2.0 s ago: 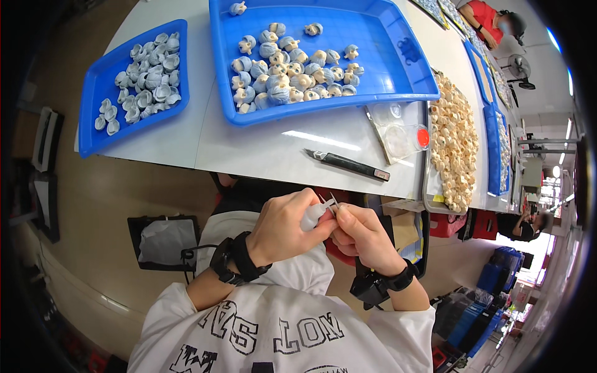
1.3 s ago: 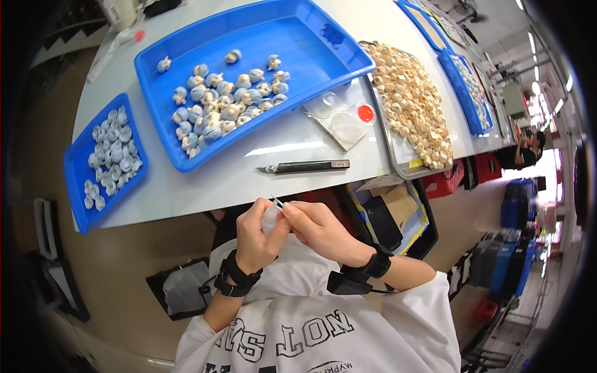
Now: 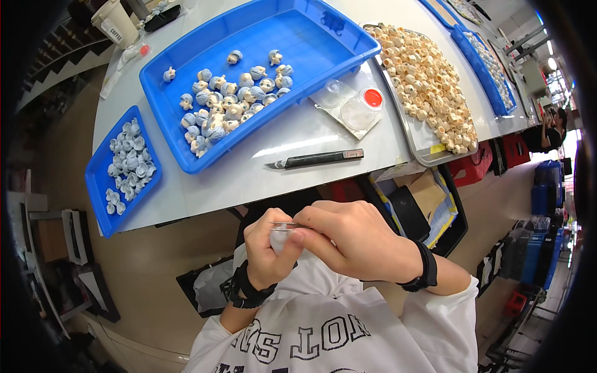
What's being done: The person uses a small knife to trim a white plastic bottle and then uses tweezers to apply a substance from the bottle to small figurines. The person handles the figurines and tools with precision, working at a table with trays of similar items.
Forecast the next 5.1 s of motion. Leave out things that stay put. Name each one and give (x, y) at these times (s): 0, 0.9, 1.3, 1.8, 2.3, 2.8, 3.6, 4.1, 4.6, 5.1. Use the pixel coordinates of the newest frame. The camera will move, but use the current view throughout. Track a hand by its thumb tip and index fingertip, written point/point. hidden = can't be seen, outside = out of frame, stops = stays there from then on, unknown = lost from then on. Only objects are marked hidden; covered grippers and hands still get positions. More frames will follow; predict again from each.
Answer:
small white plastic bottle: (279, 239) (270, 241) (272, 262) (275, 254) (271, 236) (274, 217) (269, 217) stops
metal tweezers: (294, 226) (286, 216) (292, 249) (289, 238) (311, 183) (283, 138) (295, 143) stops
black utility knife: (317, 159) (317, 159) (317, 159) (317, 159) (317, 159) (317, 159) (316, 175) (313, 216) (300, 181) (268, 152)
left hand: (305, 233)/(291, 230) (296, 242)/(284, 237) (301, 265)/(293, 254) (302, 258)/(296, 248) (295, 241)/(285, 230) (293, 217)/(288, 213) (286, 213)/(282, 214) (285, 216)/(280, 219) stops
right hand: (298, 234)/(314, 235) (298, 225)/(298, 229) (302, 260)/(303, 244) (303, 248)/(304, 237) (322, 197)/(321, 180) (307, 144)/(299, 132) (314, 181)/(316, 167) (329, 241)/(301, 230) (300, 156)/(288, 151) (301, 112)/(246, 150)

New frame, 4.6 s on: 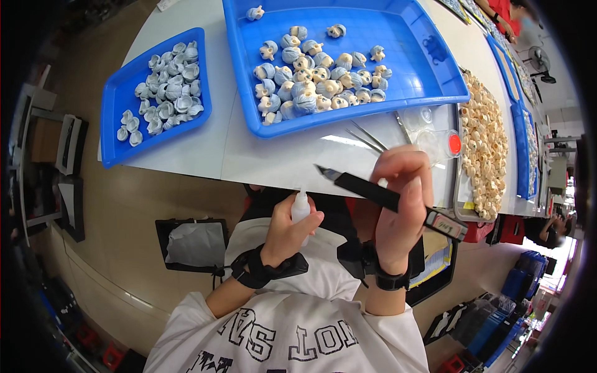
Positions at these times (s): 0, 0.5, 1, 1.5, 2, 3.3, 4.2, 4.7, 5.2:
black utility knife: (390, 200) (366, 154) (352, 142) (338, 127) (325, 113) (333, 102) (331, 97) (345, 110) (340, 112)
left hand: (319, 216)/(312, 214) (319, 218)/(311, 215) (321, 217)/(312, 213) (322, 214)/(309, 212) (324, 209)/(312, 192) (316, 205)/(306, 191) (312, 209)/(305, 191) (315, 206)/(304, 185) (322, 211)/(308, 185)
right hand: (409, 178)/(384, 162) (420, 133)/(341, 139) (401, 119)/(326, 147) (367, 114)/(309, 143) (342, 118)/(301, 145) (343, 108)/(311, 140) (338, 108)/(308, 139) (345, 102)/(305, 94) (321, 93)/(299, 115)

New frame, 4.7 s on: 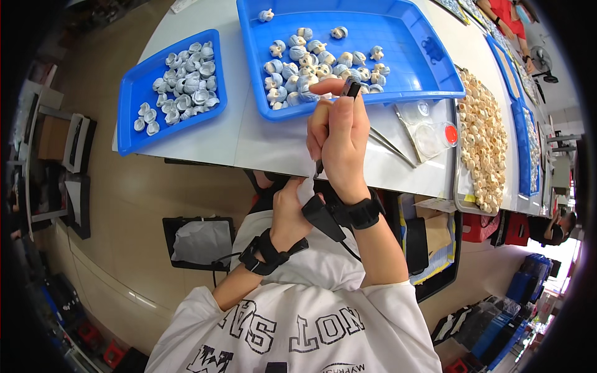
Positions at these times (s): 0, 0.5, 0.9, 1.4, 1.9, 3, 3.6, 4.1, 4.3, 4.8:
black utility knife: (345, 101) (340, 102) (322, 95) (328, 90) (329, 88) (349, 89) (336, 89) (322, 99) (340, 91) (344, 89)
left hand: (320, 196)/(310, 176) (327, 201)/(314, 176) (329, 210)/(315, 179) (327, 202)/(320, 189) (324, 201)/(319, 189) (325, 196)/(316, 176) (324, 197)/(315, 180) (328, 200)/(320, 183) (329, 197)/(316, 175) (331, 197)/(316, 175)
right hand: (344, 93)/(310, 88) (324, 86)/(305, 106) (303, 79)/(299, 112) (308, 75)/(306, 112) (309, 75)/(308, 110) (334, 77)/(323, 112) (315, 81)/(309, 111) (299, 92)/(297, 116) (320, 90)/(309, 114) (327, 81)/(315, 108)

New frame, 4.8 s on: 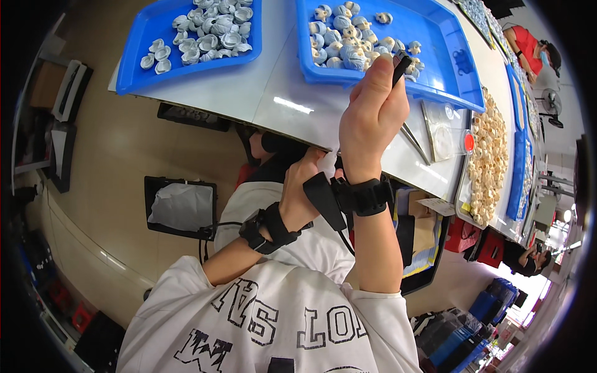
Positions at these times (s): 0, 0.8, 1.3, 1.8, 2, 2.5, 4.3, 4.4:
small white plastic bottle: (326, 165) (325, 163) (323, 163) (324, 162) (324, 161) (321, 160) (314, 211) (332, 195)
black utility knife: (399, 70) (400, 68) (398, 67) (395, 66) (397, 65) (396, 66) (407, 241) (409, 228)
left hand: (342, 176)/(330, 151) (338, 176)/(335, 152) (334, 179)/(334, 168) (337, 177)/(334, 150) (335, 181)/(334, 165) (333, 182)/(331, 175) (348, 232)/(335, 206) (361, 218)/(347, 192)
right hand: (388, 57)/(360, 80) (385, 56)/(362, 82) (382, 55)/(361, 73) (379, 55)/(360, 71) (384, 55)/(360, 76) (380, 55)/(360, 70) (439, 270)/(429, 244) (436, 264)/(424, 239)

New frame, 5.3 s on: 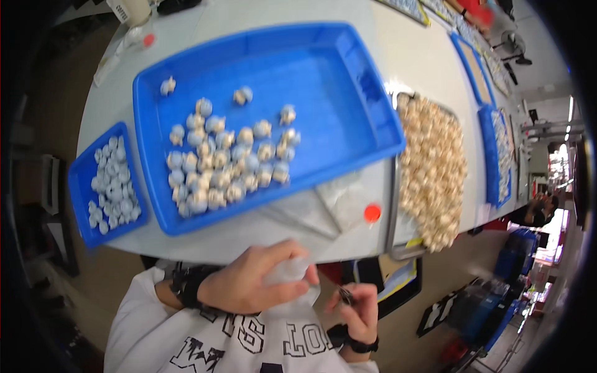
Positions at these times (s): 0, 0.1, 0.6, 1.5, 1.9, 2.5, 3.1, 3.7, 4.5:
small white plastic bottle: (287, 270) (292, 284) (298, 315) (298, 318) (293, 318) (274, 319) (273, 310) (267, 318) (271, 314)
metal tweezers: (300, 222) (300, 222) (300, 222) (300, 222) (300, 222) (300, 222) (300, 222) (327, 265) (327, 318)
black utility knife: (347, 297) (347, 305) (342, 318) (359, 317) (360, 320) (287, 251) (278, 237) stops
left hand: (302, 291)/(311, 275) (306, 301)/(314, 287) (305, 332)/(316, 317) (305, 339)/(312, 324) (303, 333)/(308, 318) (287, 335)/(289, 308) (284, 326)/(288, 294) (283, 330)/(287, 300) (279, 327)/(288, 299)
right hand: (341, 308)/(350, 292) (339, 311)/(347, 292) (346, 319)/(343, 300) (356, 322)/(367, 300) (360, 324)/(375, 301) (300, 268)/(302, 250) (300, 251)/(302, 229) (327, 276)/(327, 264) (349, 321)/(344, 310)

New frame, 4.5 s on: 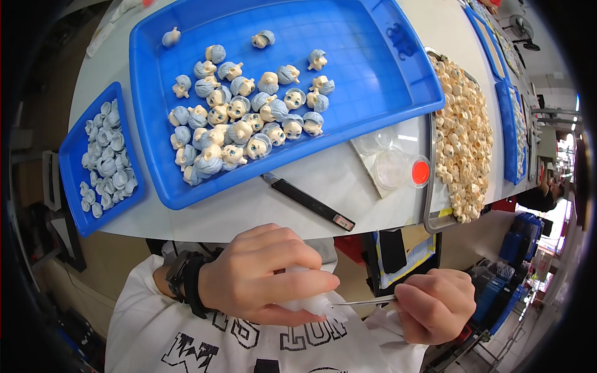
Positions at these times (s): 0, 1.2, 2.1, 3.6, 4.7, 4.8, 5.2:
small white plastic bottle: (308, 302) (308, 283) (313, 288) (306, 303) (309, 305) (309, 305) (306, 312)
metal tweezers: (381, 300) (362, 290) (346, 289) (340, 304) (340, 303) (340, 303) (337, 311)
left hand: (317, 318)/(329, 281) (320, 287)/(325, 255) (314, 284)/(321, 273) (323, 300)/(325, 287) (305, 308)/(321, 296) (305, 309)/(320, 297) (312, 322)/(317, 308)
right hand: (398, 301)/(400, 289) (386, 298)/(382, 281) (371, 322)/(362, 277) (369, 323)/(356, 288) (371, 307)/(355, 289) (371, 307)/(355, 290) (370, 310)/(350, 296)

